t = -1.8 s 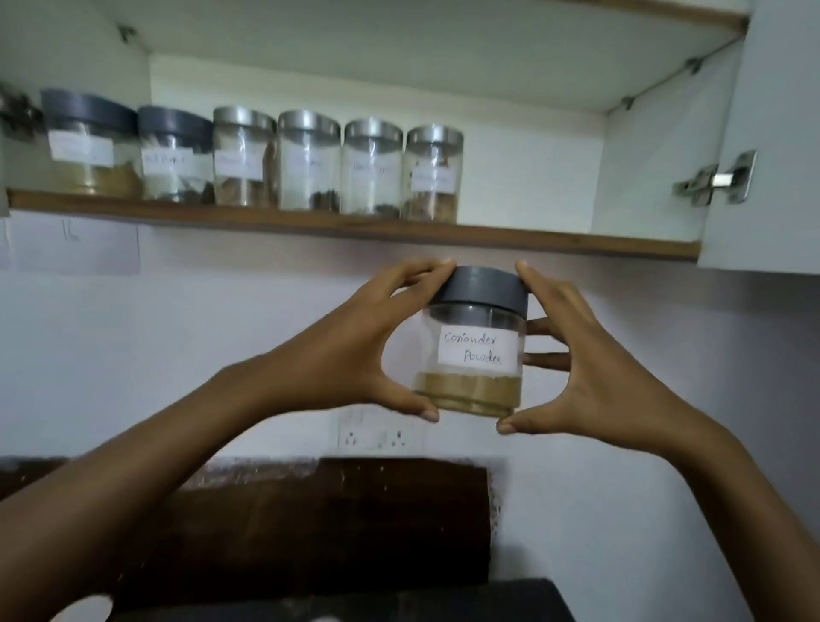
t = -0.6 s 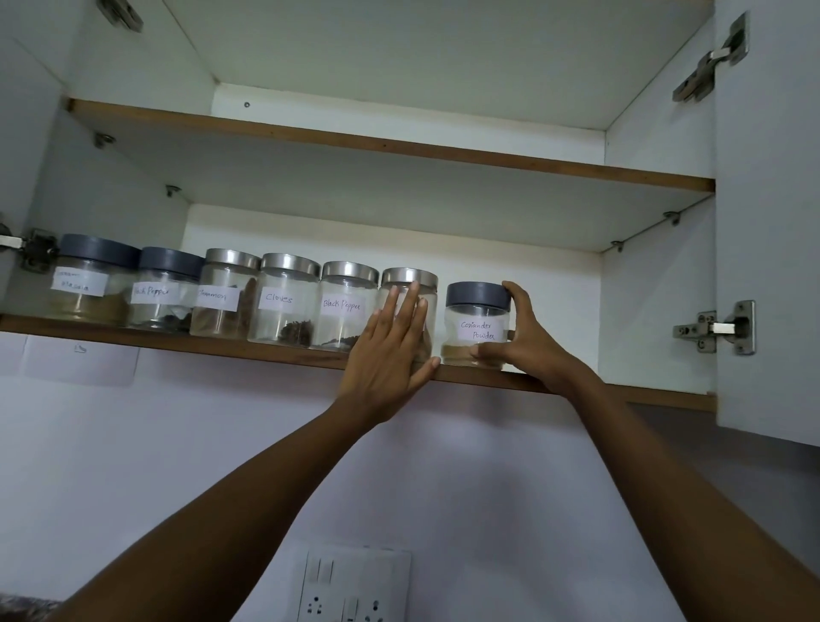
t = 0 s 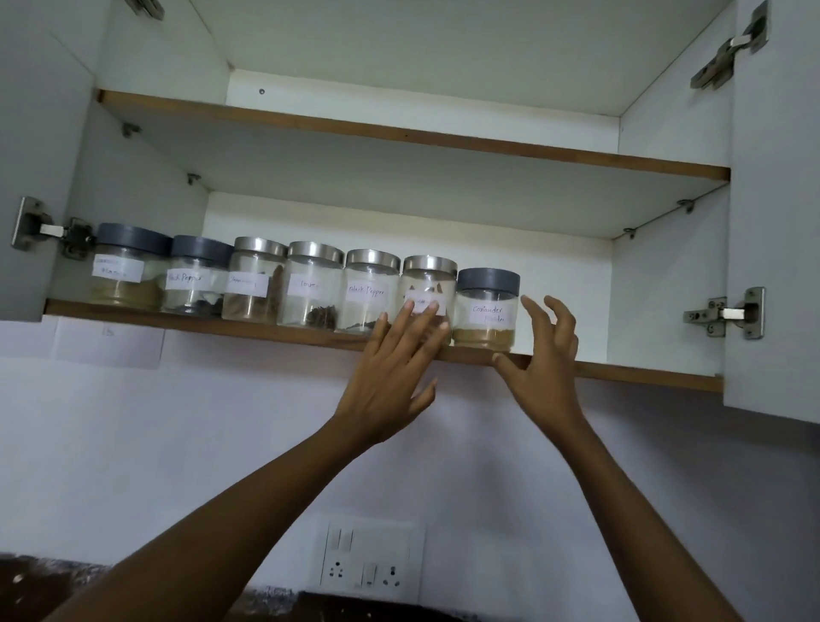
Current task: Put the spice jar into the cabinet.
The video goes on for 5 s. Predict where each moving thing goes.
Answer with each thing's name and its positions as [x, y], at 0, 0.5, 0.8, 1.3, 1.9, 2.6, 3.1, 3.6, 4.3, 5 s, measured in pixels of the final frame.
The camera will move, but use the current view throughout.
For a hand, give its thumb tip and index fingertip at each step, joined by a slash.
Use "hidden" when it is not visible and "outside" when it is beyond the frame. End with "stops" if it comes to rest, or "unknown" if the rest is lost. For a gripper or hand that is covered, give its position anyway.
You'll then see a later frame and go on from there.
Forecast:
left hand: [437, 378]/[442, 324] [268, 610]/[293, 566] outside outside outside outside outside outside outside outside
right hand: [494, 354]/[523, 296] outside/[343, 581] outside outside outside outside outside outside outside outside

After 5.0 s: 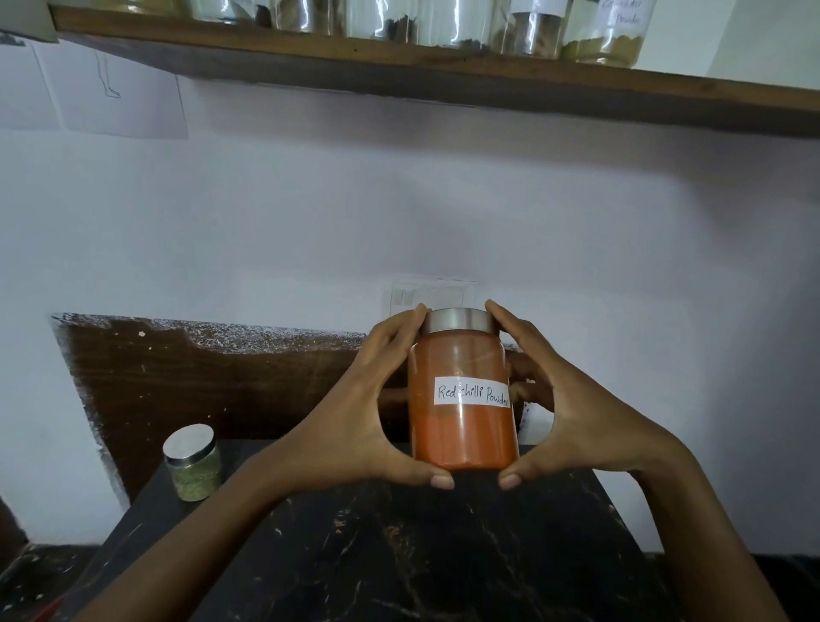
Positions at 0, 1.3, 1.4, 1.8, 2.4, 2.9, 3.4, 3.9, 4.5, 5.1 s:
red chilli powder jar: [461, 390] [706, 17] [695, 19] [686, 21] stops
green fennel jar: [192, 463] [192, 463] [192, 463] [192, 463] [192, 463] [192, 463] [195, 453] [284, 434] [381, 429] [435, 458]
left hand: [453, 487]/[429, 297] [647, 34]/outside [650, 33]/outside [644, 56]/outside [265, 267]/[283, 265] [163, 484]/[161, 436] [173, 487]/[170, 429] [287, 484]/[272, 372] [369, 526]/[341, 337] [446, 569]/[415, 349]
right hand: [493, 482]/[491, 307] [706, 78]/outside [697, 72]/outside [693, 61]/outside [339, 281]/[331, 283] [199, 463]/[203, 421] [191, 460]/[203, 425] [276, 402]/[280, 369] [398, 519]/[396, 340] [442, 556]/[435, 348]

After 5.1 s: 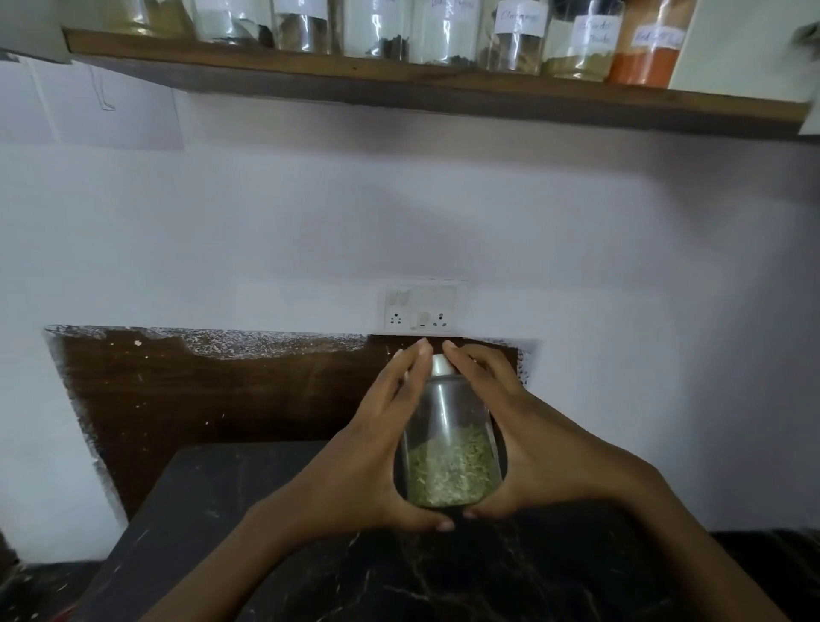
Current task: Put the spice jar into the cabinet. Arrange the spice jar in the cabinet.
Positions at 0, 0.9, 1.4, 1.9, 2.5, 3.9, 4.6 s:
green fennel jar: [448, 433] [496, 416] [538, 372] [732, 134] [762, 23] [709, 41] [709, 41]
left hand: [463, 529]/[428, 337] [496, 505]/[468, 327] [522, 454]/[520, 284] [689, 209]/[759, 18] [703, 72]/outside [651, 90]/[660, 14] [347, 59]/outside
right hand: [458, 519]/[444, 336] [520, 507]/[509, 328] [569, 463]/[587, 280] [725, 225]/outside [754, 93]/outside [685, 73]/outside [445, 66]/[456, 3]

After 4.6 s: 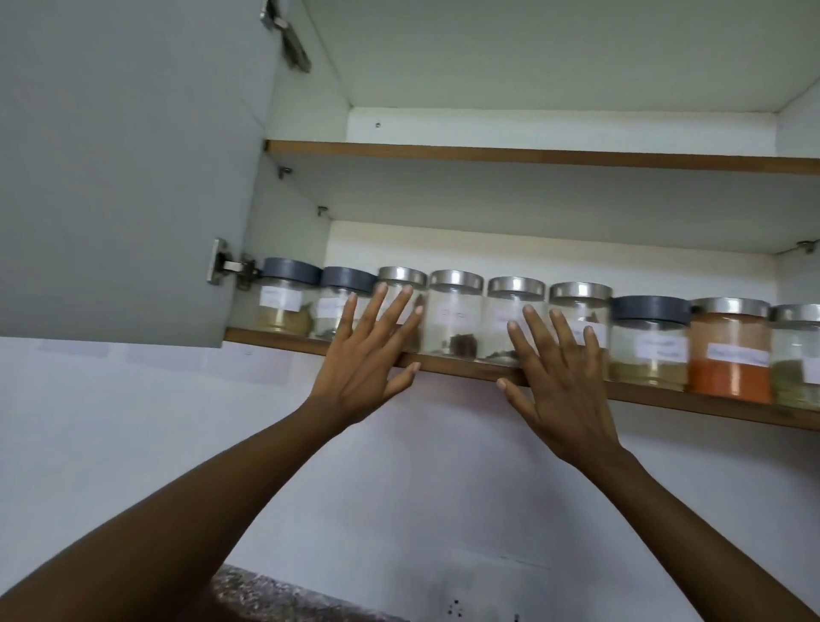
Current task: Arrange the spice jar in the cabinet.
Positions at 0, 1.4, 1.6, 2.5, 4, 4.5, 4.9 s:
grey-lidded garam masala jar: [286, 298] [315, 304] [317, 307] [334, 315] [316, 305] stops
grey-lidded pepper jar: [341, 301] [341, 308] [345, 311] [358, 318] stops
left hand: [416, 359]/[415, 307] [284, 318]/[294, 270] [292, 315]/[302, 269] [315, 313]/[325, 284] [293, 271]/[296, 273] [350, 289]/[358, 278] [382, 333]/[397, 254]
right hand: [503, 372]/[515, 323] [349, 309]/[341, 273] [350, 310]/[343, 275] [355, 312]/[354, 285] [334, 302]/[322, 292] [436, 318]/[431, 306] [448, 342]/[459, 251]

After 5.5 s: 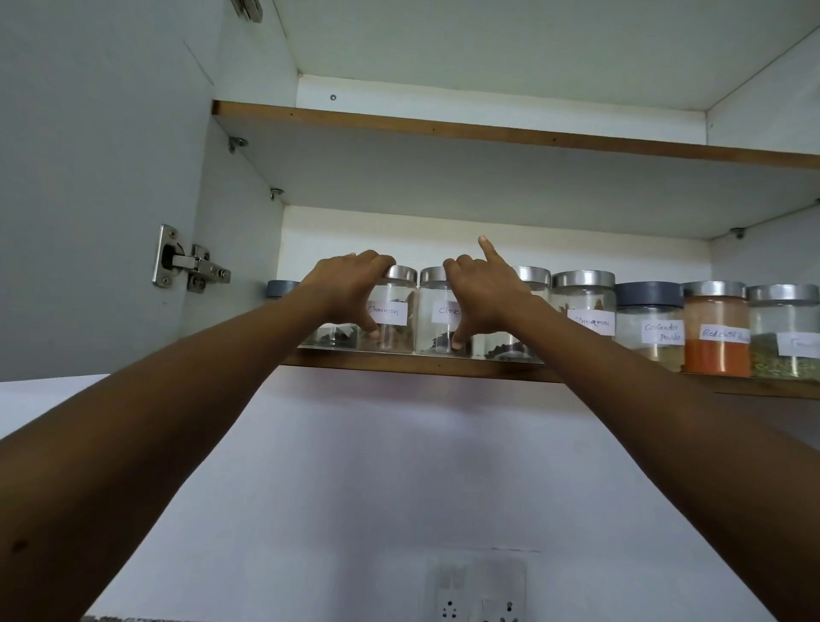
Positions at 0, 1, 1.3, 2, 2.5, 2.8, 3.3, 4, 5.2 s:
steel-lidded cloves jar: [443, 312] [428, 321] [428, 322] [436, 322] stops
steel-lidded black pepper jar: [518, 317] [518, 317] [518, 317] [518, 317] [518, 317] [518, 317] [523, 314] [498, 320] [481, 325]
steel-lidded cinnamon stick jar: [584, 309] [584, 309] [584, 309] [584, 309] [584, 309] [584, 309] [582, 317] [548, 322] [520, 329]
left hand: [378, 330]/[389, 262] [377, 330]/[382, 287] [377, 332]/[383, 286] [384, 298]/[376, 295] [498, 301]/[500, 241] [529, 326]/[533, 240] [520, 340]/[518, 268] [491, 342]/[488, 282] [475, 340]/[478, 292]
right hand: [449, 342]/[452, 271] [430, 334]/[426, 290] [430, 337]/[426, 291] [420, 304]/[428, 302] [537, 331]/[533, 296] [594, 337]/[602, 266] [593, 343]/[583, 271] [558, 331]/[552, 284] [525, 342]/[511, 291]

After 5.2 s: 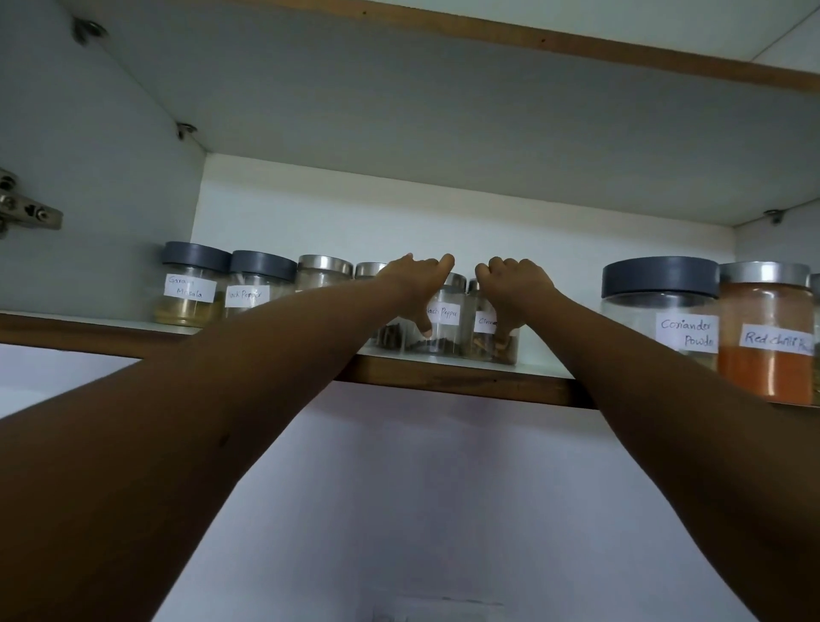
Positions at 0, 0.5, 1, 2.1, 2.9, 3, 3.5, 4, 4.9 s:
grey-lidded coriander powder jar: [662, 321] [662, 321] [662, 321] [673, 323] [631, 324] [622, 326] [577, 329] [559, 331] [550, 333]
red chilli powder jar: [765, 333] [765, 333] [765, 333] [740, 331] [702, 331] [693, 332] [638, 336] [611, 337] [592, 337]
steel-lidded black pepper jar: [438, 314] [448, 295] stops
left hand: [432, 334]/[441, 273] [452, 309]/[438, 241] [366, 249]/[349, 257] [661, 328]/[672, 246] [656, 359]/[649, 277] [646, 358]/[640, 279] [592, 355]/[589, 287] [571, 351]/[570, 296] [565, 348]/[572, 262]
right hand: [497, 339]/[484, 273] [496, 335]/[492, 272] [522, 284]/[524, 293] [784, 352]/[784, 239] [748, 365]/[715, 276] [734, 364]/[703, 279] [659, 360]/[638, 284] [624, 356]/[604, 291] [613, 354]/[595, 279]

